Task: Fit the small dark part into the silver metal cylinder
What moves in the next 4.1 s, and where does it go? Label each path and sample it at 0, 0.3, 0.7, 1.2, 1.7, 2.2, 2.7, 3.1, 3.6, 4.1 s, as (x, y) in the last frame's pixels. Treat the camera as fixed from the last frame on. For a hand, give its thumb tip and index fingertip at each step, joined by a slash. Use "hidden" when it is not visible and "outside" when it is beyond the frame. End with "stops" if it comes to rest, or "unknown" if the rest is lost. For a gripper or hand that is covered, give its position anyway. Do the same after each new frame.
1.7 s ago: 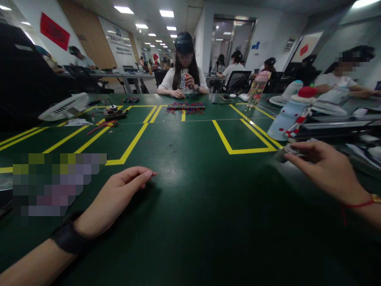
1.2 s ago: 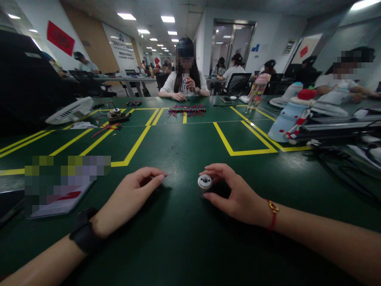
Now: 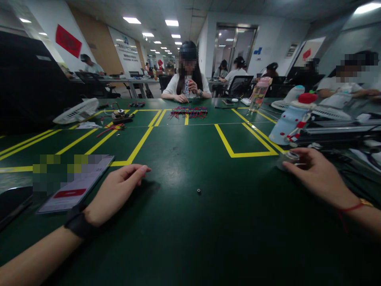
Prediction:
silver metal cylinder: (288, 160) (293, 163) (293, 163) (293, 163) (293, 163) (293, 163) (293, 163) (290, 163) (252, 168) (207, 185)
small dark ring-shaped part: (199, 191) (199, 191) hidden hidden hidden hidden hidden hidden hidden (207, 180)
left hand: (149, 167)/(151, 170) (148, 167)/(151, 172) (147, 166)/(151, 173) (147, 167)/(150, 173) (146, 167)/(150, 173) (146, 167)/(150, 173) (146, 167)/(150, 173) (146, 168)/(149, 173) (147, 167)/(149, 174) (194, 178)/(198, 173)
right hand: (283, 164)/(289, 152) (253, 177)/(252, 160) (227, 173)/(224, 172) (299, 154)/(299, 153) (302, 154)/(305, 154) (299, 156)/(302, 155) (301, 156)/(303, 155) (295, 163)/(298, 155) (255, 175)/(256, 160) (208, 200)/(207, 169)

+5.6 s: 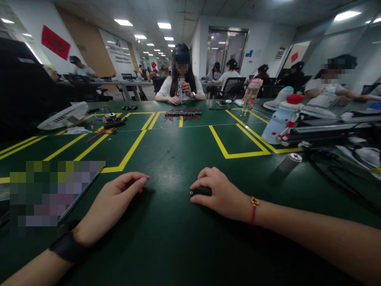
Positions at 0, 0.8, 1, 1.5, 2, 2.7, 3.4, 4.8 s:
silver metal cylinder: (291, 162) (291, 162) (291, 162) (291, 162) (291, 162) (252, 168) (203, 187) (287, 163)
left hand: (148, 179)/(150, 177) (149, 181)/(150, 179) (149, 181)/(150, 179) (148, 182)/(150, 180) (149, 182)/(150, 181) (152, 182)/(153, 182) (202, 181)/(207, 178) (146, 177)/(149, 178)
right hand: (196, 199)/(195, 190) (299, 155)/(302, 152) (300, 159)/(301, 156) (301, 155)/(301, 154) (297, 159)/(295, 155) (259, 173)/(259, 161) (205, 201)/(204, 174) (209, 198)/(205, 184)

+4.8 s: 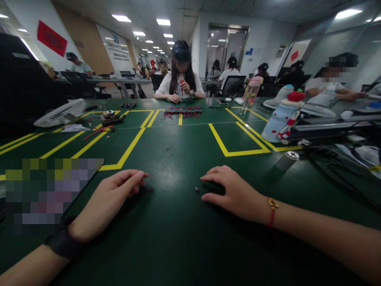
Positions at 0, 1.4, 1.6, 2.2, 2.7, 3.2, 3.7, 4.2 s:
silver metal cylinder: (288, 160) (288, 160) (288, 160) (288, 160) (234, 173) (203, 185) (205, 185) (208, 183)
small dark ring-shaped part: (196, 189) hidden hidden hidden hidden (204, 181) (206, 179) (197, 191)
left hand: (145, 175)/(149, 176) (141, 176)/(145, 177) (142, 176)/(146, 177) (142, 177)/(146, 178) (156, 177)/(156, 182) (177, 183)/(180, 176) (203, 173)/(205, 175) (196, 191)/(198, 187)
right hand: (209, 196)/(206, 182) (290, 155)/(296, 152) (292, 154)/(296, 153) (295, 156)/(294, 153) (238, 180)/(239, 164) (205, 200)/(205, 172) (204, 198)/(200, 177) (208, 192)/(205, 174)

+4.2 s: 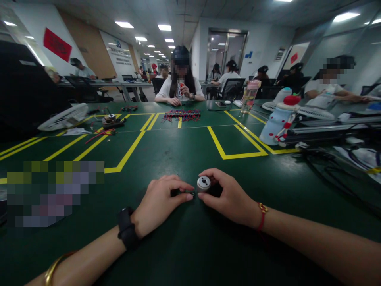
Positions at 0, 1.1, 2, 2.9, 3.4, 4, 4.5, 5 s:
silver metal cylinder: (204, 186) (288, 164) (288, 164) (288, 164) (214, 183) (199, 189) (205, 186) (277, 162)
small dark ring-shaped part: (193, 194) hidden hidden hidden hidden (200, 184) (198, 189) (196, 194)
left hand: (192, 194)/(195, 190) (145, 179)/(147, 179) (146, 180)/(148, 179) (147, 181)/(148, 180) (147, 183)/(149, 183) (193, 185)/(199, 179) (196, 192)/(198, 192) (140, 185)/(143, 187)
right hand: (204, 195)/(201, 178) (225, 174)/(224, 172) (293, 158)/(296, 155) (294, 162)/(294, 157) (222, 189)/(220, 176) (200, 202)/(199, 175) (203, 196)/(202, 177) (268, 166)/(276, 156)

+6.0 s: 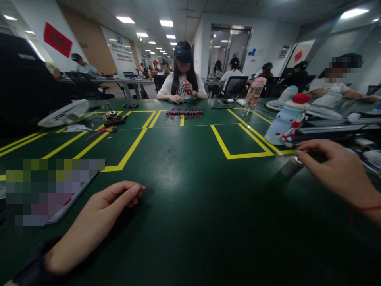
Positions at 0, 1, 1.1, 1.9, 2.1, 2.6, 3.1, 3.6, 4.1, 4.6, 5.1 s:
silver metal cylinder: (292, 166) (292, 166) (292, 166) (205, 188) (204, 188) (210, 184) (235, 172) (256, 169) (275, 167) (292, 165) (292, 165)
small dark ring-shaped part: hidden hidden hidden (205, 182) (205, 182) (200, 181) (200, 191) (200, 191) hidden hidden hidden
left hand: (140, 187)/(144, 189) (139, 188)/(143, 190) (138, 189)/(142, 190) (144, 190)/(146, 190) (169, 183)/(172, 179) (200, 183)/(201, 181) (185, 191)/(186, 181) (149, 184)/(152, 183) (148, 184)/(151, 184) (150, 184)/(153, 187) (148, 186)/(153, 187)
right hand: (295, 156)/(296, 152) (303, 159)/(298, 157) (302, 159)/(300, 157) (206, 198)/(205, 184) (206, 201)/(206, 176) (209, 195)/(207, 177) (235, 177)/(236, 162) (259, 175)/(263, 153) (258, 160)/(256, 157) (301, 157)/(302, 156) (296, 161)/(299, 156)

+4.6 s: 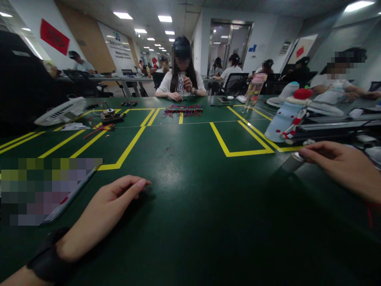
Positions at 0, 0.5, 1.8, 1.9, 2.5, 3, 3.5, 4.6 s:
silver metal cylinder: (293, 162) (293, 162) (230, 174) (207, 185) (205, 186) (208, 184) (296, 162) (295, 163)
left hand: (147, 183)/(150, 185) (145, 184)/(150, 186) (148, 186)/(149, 187) (147, 186)/(149, 187) (206, 177)/(209, 177) (199, 193)/(201, 189) (143, 185)/(148, 183) (147, 186)/(151, 189)
right hand: (302, 154)/(302, 154) (296, 159)/(300, 153) (235, 180)/(233, 163) (213, 193)/(209, 175) (204, 199)/(204, 172) (210, 194)/(209, 170) (291, 163)/(300, 148) (304, 155)/(303, 155)

